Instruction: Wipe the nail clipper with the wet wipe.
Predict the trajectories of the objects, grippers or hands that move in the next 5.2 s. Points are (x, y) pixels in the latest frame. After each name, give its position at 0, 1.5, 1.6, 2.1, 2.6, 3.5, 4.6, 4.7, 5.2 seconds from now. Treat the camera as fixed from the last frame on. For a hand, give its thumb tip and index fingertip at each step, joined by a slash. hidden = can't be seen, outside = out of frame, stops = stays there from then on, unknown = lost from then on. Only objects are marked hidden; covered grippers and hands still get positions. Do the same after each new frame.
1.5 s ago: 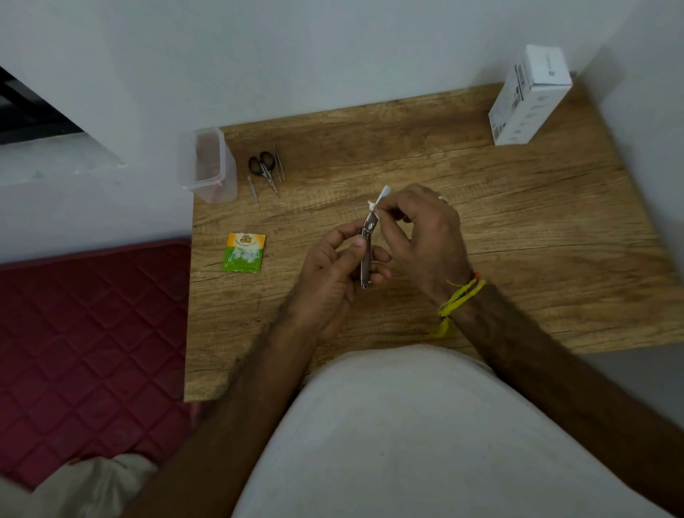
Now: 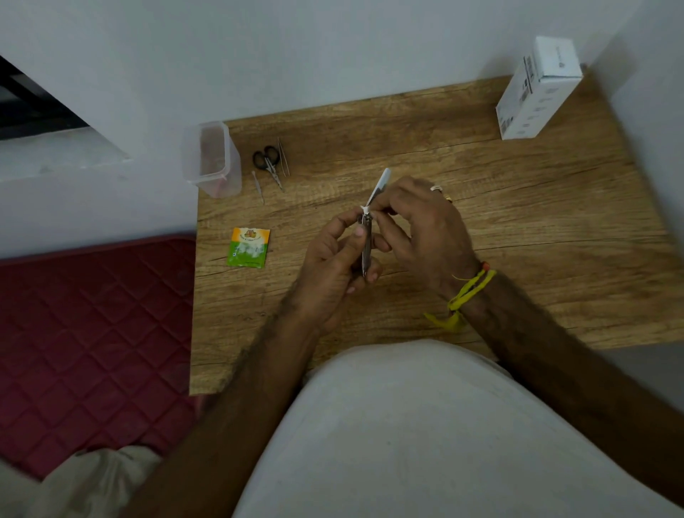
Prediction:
metal nail clipper: (367, 226) (370, 227) (369, 228) (368, 227) (368, 227) (368, 218) (380, 215) stops
small white wet wipe: (367, 210) (367, 215) (365, 219) (364, 221) (366, 221) (373, 204) (372, 185) (373, 184) (372, 178)
left hand: (364, 229)/(372, 216) (368, 231)/(378, 216) (367, 230)/(378, 217) (365, 233)/(377, 216) (366, 234)/(375, 226) (367, 227)/(379, 221) (372, 229)/(380, 209) (370, 229)/(380, 212) (377, 228)/(385, 220)
right hand: (378, 211)/(375, 213) (378, 221)/(378, 222) (376, 223)/(376, 224) (373, 223)/(374, 223) (377, 223)/(374, 221) (390, 208)/(388, 207) (380, 187)/(377, 189) (382, 187)/(377, 188) (381, 178)/(377, 181)

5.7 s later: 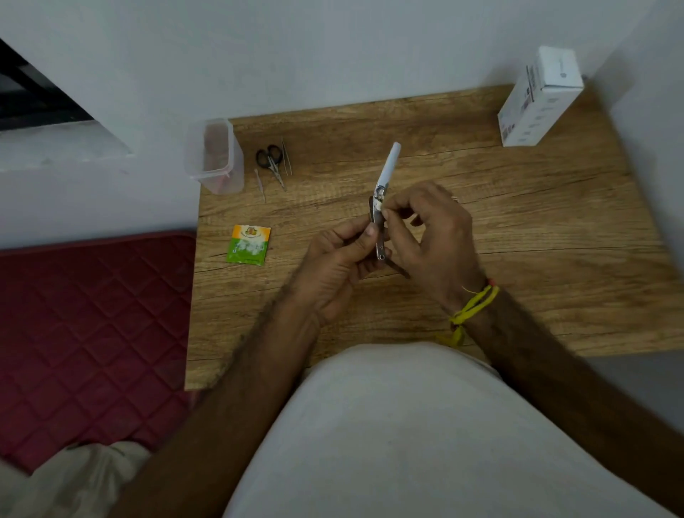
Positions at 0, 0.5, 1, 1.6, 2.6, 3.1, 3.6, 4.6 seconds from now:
metal nail clipper: (377, 210) (373, 210) (374, 211) (372, 211) (358, 205) (359, 208) (358, 206) (353, 203)
small white wet wipe: (379, 205) (367, 210) (367, 212) (367, 216) (363, 222) (364, 226) stops
left hand: (376, 233)/(389, 222) (373, 232)/(389, 224) (371, 232)/(389, 226) (369, 231)/(386, 226) (356, 220)/(371, 216) (357, 220)/(370, 221) (357, 219)/(371, 218) (352, 215)/(368, 216)
right hand: (390, 212)/(388, 213) (383, 215)/(382, 213) (381, 216)/(380, 216) (380, 218)/(377, 216) (375, 222)/(373, 218) (375, 225)/(373, 219) (372, 226)/(369, 221) (371, 229)/(367, 221)

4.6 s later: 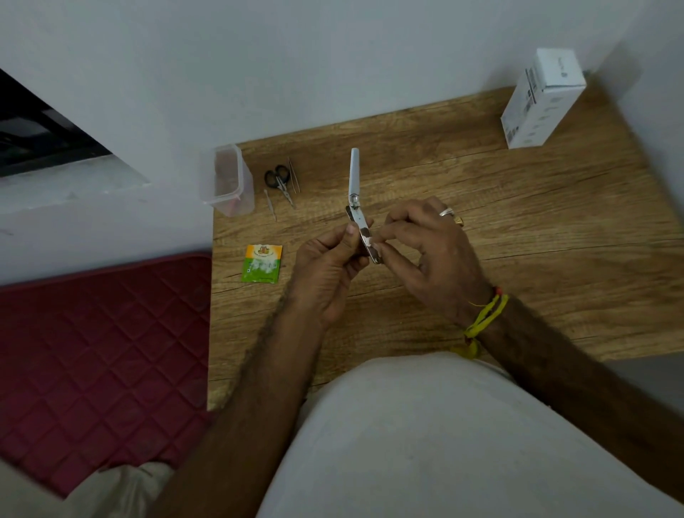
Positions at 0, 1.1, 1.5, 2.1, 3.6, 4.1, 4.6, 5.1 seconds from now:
metal nail clipper: (359, 218) (354, 208) (335, 209) (332, 212) (325, 207) (322, 202) (316, 199) (315, 207)
small white wet wipe: (368, 241) (367, 248) (377, 234) (368, 246) (374, 240) (382, 233) (389, 222) (385, 232)
left hand: (360, 230)/(375, 229) (349, 219)/(363, 216) (341, 217)/(352, 214) (356, 220)/(338, 215) (346, 211)/(326, 205) (347, 206)/(324, 200) (351, 206)/(321, 192) (352, 214)/(344, 212)
right hand: (379, 242)/(375, 235) (378, 247)/(374, 242) (393, 235)/(390, 234) (380, 248)/(372, 241) (385, 242)/(382, 241) (395, 234)/(392, 231) (403, 223)/(402, 220) (401, 230)/(398, 224)

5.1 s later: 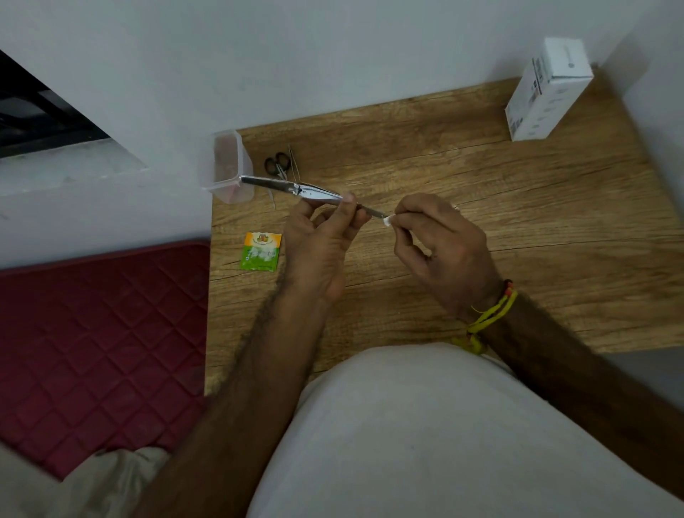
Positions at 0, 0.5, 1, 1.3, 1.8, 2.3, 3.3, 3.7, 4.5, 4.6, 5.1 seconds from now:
metal nail clipper: (316, 194) (322, 210) (331, 195) (333, 196) (331, 195) (327, 193) (316, 187) (324, 195) (347, 200) (350, 206) (349, 218)
small white wet wipe: (387, 221) (387, 214) (372, 217) (370, 220) (372, 221) (378, 226) (384, 224) (377, 220) (387, 231) (385, 232) (372, 248)
left hand: (354, 202)/(346, 200) (354, 212)/(351, 207) (360, 207)/(356, 197) (360, 207)/(358, 200) (358, 205)/(356, 198) (351, 202)/(350, 196) (340, 194)/(339, 189) (347, 204)/(345, 200) (328, 189)/(333, 179) (330, 191)/(337, 188) (336, 198)/(349, 203)
right hand: (403, 219)/(400, 213) (404, 215)/(401, 211) (387, 222)/(384, 219) (383, 223)/(381, 217) (385, 223)/(380, 220) (389, 228)/(386, 226) (397, 226)/(392, 223) (394, 222)/(391, 219) (389, 230)/(383, 231) (392, 227)/(389, 230) (374, 248)/(375, 246)

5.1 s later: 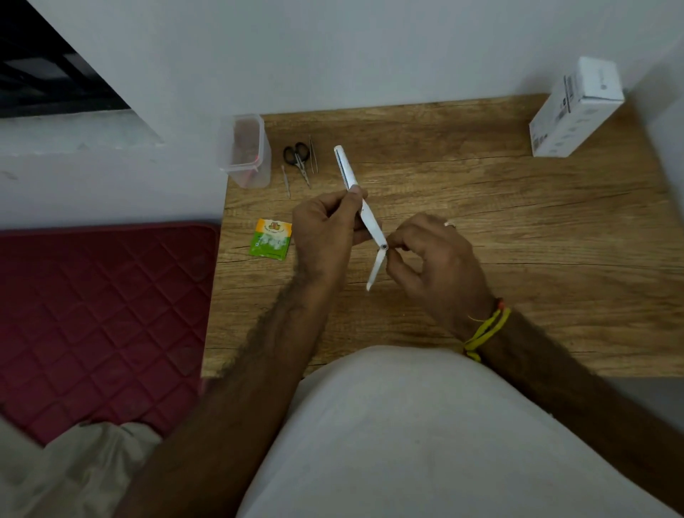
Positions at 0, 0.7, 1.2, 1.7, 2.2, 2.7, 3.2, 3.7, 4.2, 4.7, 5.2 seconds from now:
metal nail clipper: (367, 215) (370, 209) (373, 209) (376, 213) (385, 223) (389, 222) (383, 222) (386, 215) (385, 219) (390, 230) (350, 192)
small white wet wipe: (387, 247) (378, 239) (377, 223) (380, 218) (392, 214) (395, 203) (393, 222) (402, 209) (393, 208) (398, 219) (398, 233)
left hand: (356, 193)/(368, 199) (361, 190)/(366, 198) (369, 194)/(377, 207) (374, 199)/(382, 210) (372, 207)/(381, 203) (375, 205)/(383, 195) (374, 201)/(374, 193) (372, 198)/(381, 190) (372, 203)/(384, 194) (375, 208)/(382, 206) (334, 180)/(329, 183)
right hand: (390, 246)/(390, 245) (391, 241)/(389, 241) (388, 227)/(385, 225) (392, 226)/(389, 227) (398, 213)/(399, 219) (400, 206)/(400, 211) (399, 225)/(396, 229) (403, 213)/(404, 218) (399, 210)/(396, 216) (407, 216)/(404, 221) (404, 230)/(399, 233)

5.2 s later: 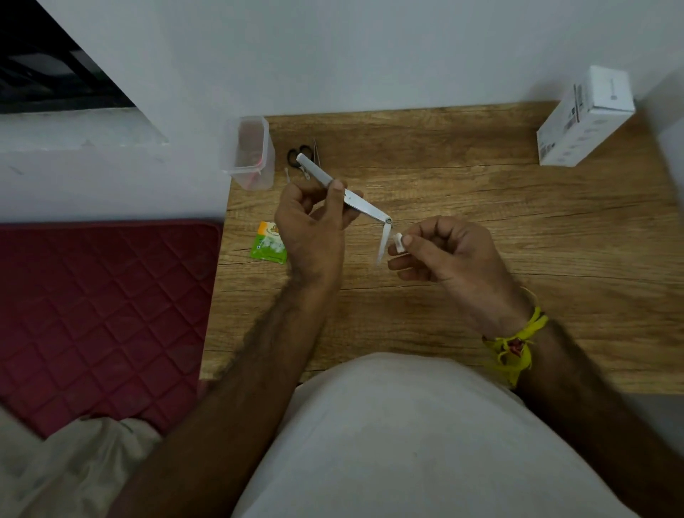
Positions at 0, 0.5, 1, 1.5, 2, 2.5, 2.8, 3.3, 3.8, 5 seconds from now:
metal nail clipper: (353, 200) (358, 206) (370, 213) (372, 223) (379, 233) (376, 225) (375, 228) (377, 224) (379, 219) (391, 232)
small white wet wipe: (400, 242) (385, 250) (401, 228) (409, 222) (410, 236) hidden hidden hidden (402, 254) hidden
left hand: (336, 187)/(332, 190) (342, 196)/(338, 200) (355, 201)/(350, 208) (360, 206)/(357, 206) (369, 217)/(364, 218) (364, 209)/(360, 209) (363, 212)/(358, 215) (362, 211)/(362, 213) (353, 200)/(367, 190) (378, 234)/(380, 220)
right hand: (406, 239)/(401, 242) (392, 247)/(388, 250) (409, 227)/(405, 227) (415, 223)/(410, 224) (422, 230)/(409, 226) (378, 257)/(392, 244) (382, 242)/(391, 242) (393, 233)/(394, 237) (398, 235)/(396, 247) (397, 240)/(395, 241)

